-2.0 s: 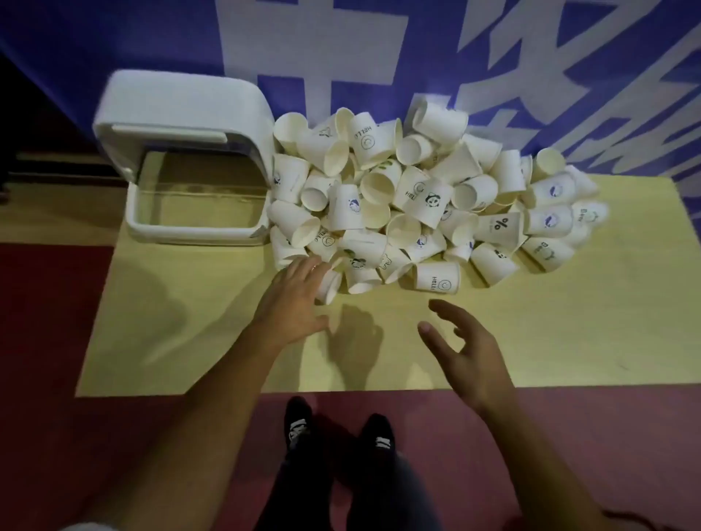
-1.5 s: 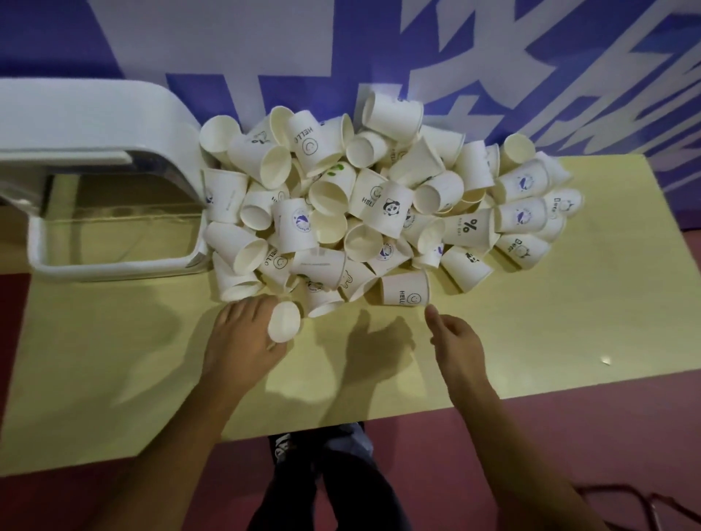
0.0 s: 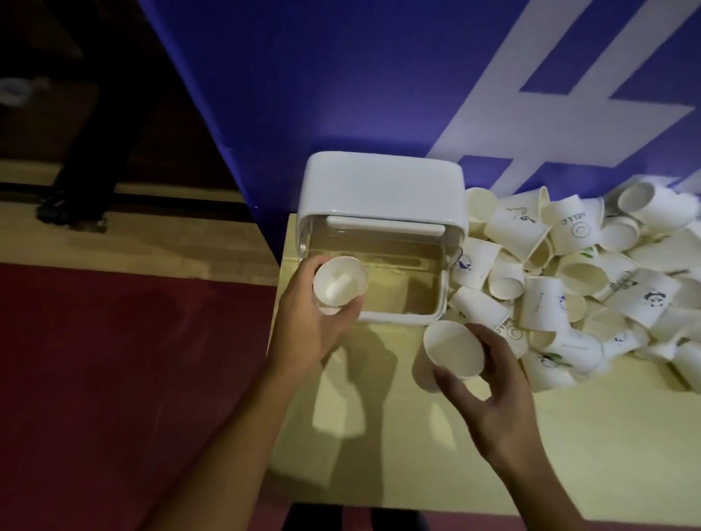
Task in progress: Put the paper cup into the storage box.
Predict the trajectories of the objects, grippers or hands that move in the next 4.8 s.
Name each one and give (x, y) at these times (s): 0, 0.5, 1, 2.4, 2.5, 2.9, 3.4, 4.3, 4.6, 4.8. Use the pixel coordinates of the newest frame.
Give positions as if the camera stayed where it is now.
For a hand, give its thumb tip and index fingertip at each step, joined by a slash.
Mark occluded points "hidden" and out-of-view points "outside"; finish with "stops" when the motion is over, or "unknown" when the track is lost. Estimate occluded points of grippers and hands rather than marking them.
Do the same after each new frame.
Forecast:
HELLO smiley paper cup: (449, 353) (407, 304) (388, 284) (342, 288) stops
paper cup with blue logo: (544, 303) (544, 303) (544, 303) (544, 303) (544, 303) (544, 303) (551, 322) (563, 314) (549, 320) (519, 321)
paper cup with green print: (570, 348) (570, 348) (570, 348) (570, 348) (570, 348) (570, 348) (570, 348) (564, 346) (590, 345) (623, 346)
left hand: (362, 302)/(336, 264) (359, 305)/(343, 265) (334, 289)/(316, 259) (316, 283)/(319, 263) (321, 283)/(321, 259) (542, 347)/(546, 304) (518, 322)/(567, 305) (596, 353)/(553, 295) (580, 350)/(548, 296) (545, 338)/(515, 289)
right hand: (444, 374)/(463, 332) (396, 325)/(422, 289) (371, 307)/(402, 272) (333, 301)/(368, 255) (363, 308)/(396, 270) (558, 408)/(572, 393) (616, 384)/(603, 388) (577, 327)/(566, 354) (588, 332)/(582, 347) (603, 338)/(619, 330)

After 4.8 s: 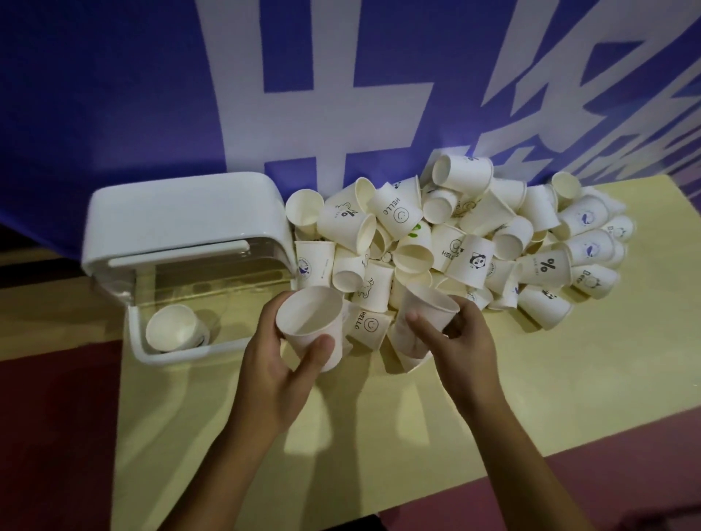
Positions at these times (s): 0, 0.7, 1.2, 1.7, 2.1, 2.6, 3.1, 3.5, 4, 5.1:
paper cup with blue logo: (312, 323) (86, 352) (153, 324) (175, 328) hidden hidden hidden hidden hidden hidden
paper cup with green print: (422, 317) (209, 358) (199, 358) (204, 352) (140, 323) (164, 321) (172, 325) stops
white printed paper cup: (323, 312) (323, 312) (323, 312) (323, 312) (323, 312) (323, 312) (323, 312) (323, 312) (347, 320) (326, 309)
left hand: (326, 336)/(304, 292) (116, 369)/(70, 327) (177, 339)/(137, 298) (189, 344)/(157, 310) (85, 323)/(107, 300) (132, 325)/(144, 306) (146, 330)/(145, 305) (200, 334)/(201, 306) (333, 345)/(357, 302) (348, 332)/(314, 281)
right hand: (410, 313)/(431, 300) (183, 397)/(215, 330) (171, 398)/(211, 332) (174, 389)/(208, 332) (116, 360)/(138, 301) (137, 352)/(166, 298) (148, 353)/(182, 291) (241, 360)/(266, 321) (413, 377)/(422, 358) (334, 260)/(369, 212)

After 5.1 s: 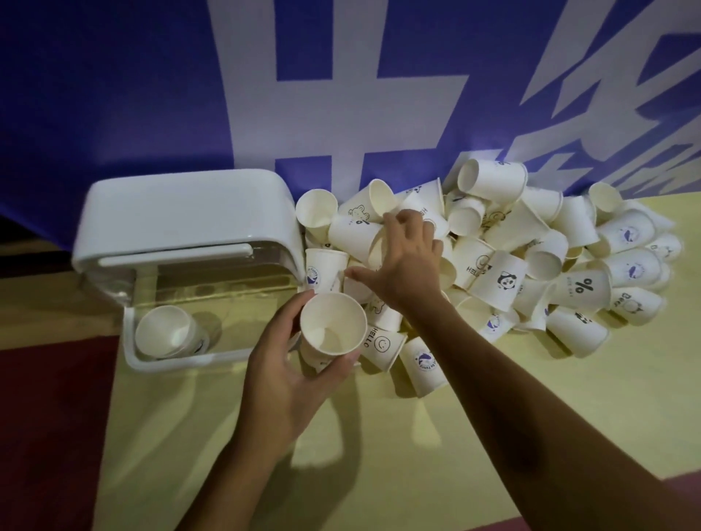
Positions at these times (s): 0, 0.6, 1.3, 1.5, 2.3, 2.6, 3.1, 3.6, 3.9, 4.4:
white printed paper cup: (332, 326) (305, 324) (87, 382) (47, 363) (154, 333) (111, 338) hidden hidden hidden hidden
paper cup with percent sign: (357, 238) (381, 252) (227, 340) (187, 349) (187, 348) (138, 325) (140, 321) (158, 329) stops
left hand: (356, 355)/(320, 294) (332, 351)/(293, 291) (111, 411)/(68, 354) (83, 390)/(20, 339) (174, 356)/(146, 311) (87, 337)/(93, 300) (100, 325)/(118, 299) (132, 330)/(144, 306) (130, 328)/(139, 301) (263, 322)/(256, 291)
right hand: (345, 268)/(386, 217) (357, 261)/(394, 216) (183, 372)/(242, 297) (150, 389)/(196, 314) (145, 386)/(204, 311) (98, 362)/(147, 293) (104, 354)/(152, 293) (127, 360)/(172, 297) (127, 357)/(173, 292) (285, 379)/(308, 352)

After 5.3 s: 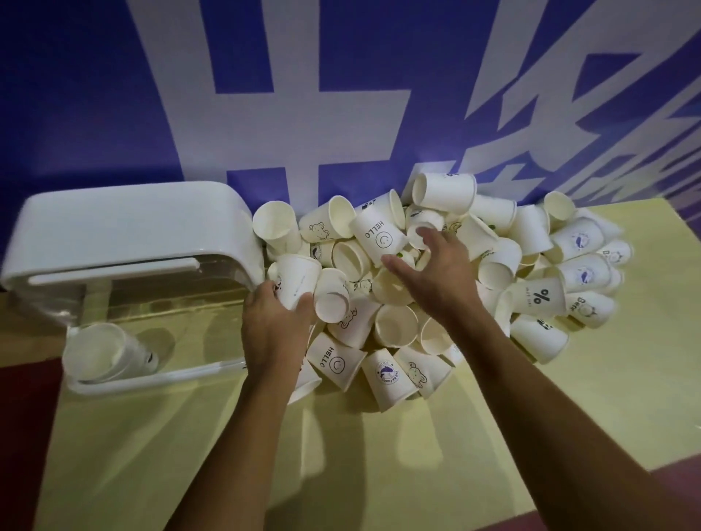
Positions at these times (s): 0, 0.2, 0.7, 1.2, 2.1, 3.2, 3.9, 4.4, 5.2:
paper cup with blue logo: (296, 279) (299, 284) (305, 289) (190, 342) outside (48, 357) hidden hidden hidden
HELLO smiley paper cup: (378, 233) (376, 234) (380, 239) (310, 310) (77, 363) (66, 341) (86, 349) (92, 350) (92, 350)
panda paper cup: (303, 380) (303, 380) (303, 380) (303, 380) (303, 380) (303, 380) (303, 380) (303, 380) (297, 396)
left hand: (307, 295)/(282, 289) (310, 300)/(285, 282) (333, 316)/(289, 259) (222, 369)/(180, 311) (4, 383)/outside (14, 356)/(33, 320) (58, 351)/(74, 322) (44, 355)/(44, 321) (266, 415)/(312, 384)
right hand: (385, 255)/(417, 228) (364, 263)/(400, 227) (370, 269)/(408, 224) (286, 326)/(327, 264) (27, 405)/(99, 322) (14, 383)/(84, 308) (42, 389)/(99, 316) (47, 396)/(115, 312) (405, 431)/(424, 411)

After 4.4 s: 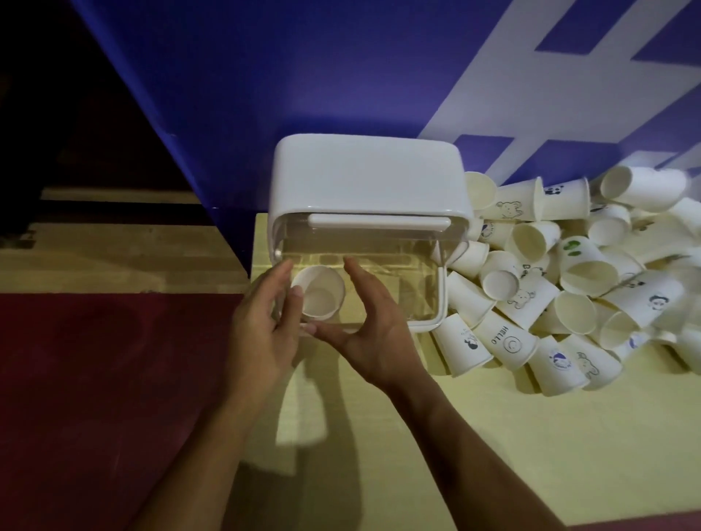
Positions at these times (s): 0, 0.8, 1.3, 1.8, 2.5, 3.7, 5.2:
panda paper cup: (461, 345) (465, 364) (566, 351) (544, 361) (307, 349) (319, 293) hidden
paper cup with blue logo: (556, 366) (556, 366) (553, 363) (602, 378) (447, 354) (407, 318) (317, 288)
left hand: (296, 289)/(291, 258) (437, 377)/(485, 356) (600, 384)/(551, 321) (579, 372)/(528, 320) (333, 385)/(279, 313) (340, 316)/(303, 264) (291, 284)/(294, 260)
right hand: (307, 327)/(347, 259) (599, 414)/(620, 399) (536, 389)/(573, 365) (589, 396)/(632, 368) (415, 385)/(448, 322) (375, 347)/(407, 284) (291, 313)/(331, 252)

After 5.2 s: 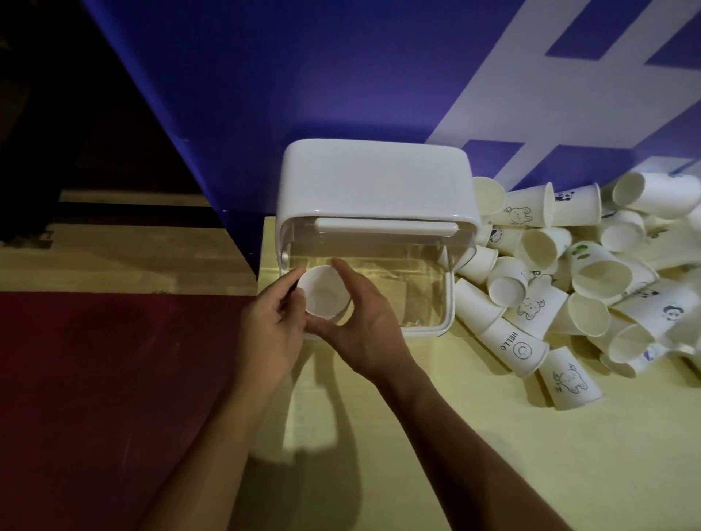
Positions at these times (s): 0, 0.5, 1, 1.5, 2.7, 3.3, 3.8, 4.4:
HELLO smiley paper cup: (508, 281) (508, 281) (518, 273) (561, 300) (526, 314) (445, 335) (292, 350) (314, 286)
panda paper cup: (657, 308) (657, 308) (657, 308) (636, 321) (681, 328) (569, 328) (428, 315) (403, 322)
left hand: (297, 288)/(300, 263) (547, 348)/(526, 308) (539, 282)/(508, 258) (571, 291)/(548, 270) (554, 343)/(525, 287) (477, 357)/(433, 295) (311, 348)/(278, 302) (335, 310)/(295, 251)
right hand: (296, 316)/(338, 255) (527, 399)/(542, 374) (656, 412)/(667, 393) (655, 298)/(666, 322) outside/(690, 325) (571, 359)/(553, 303) (439, 301)/(411, 302) (388, 351)/(410, 291)

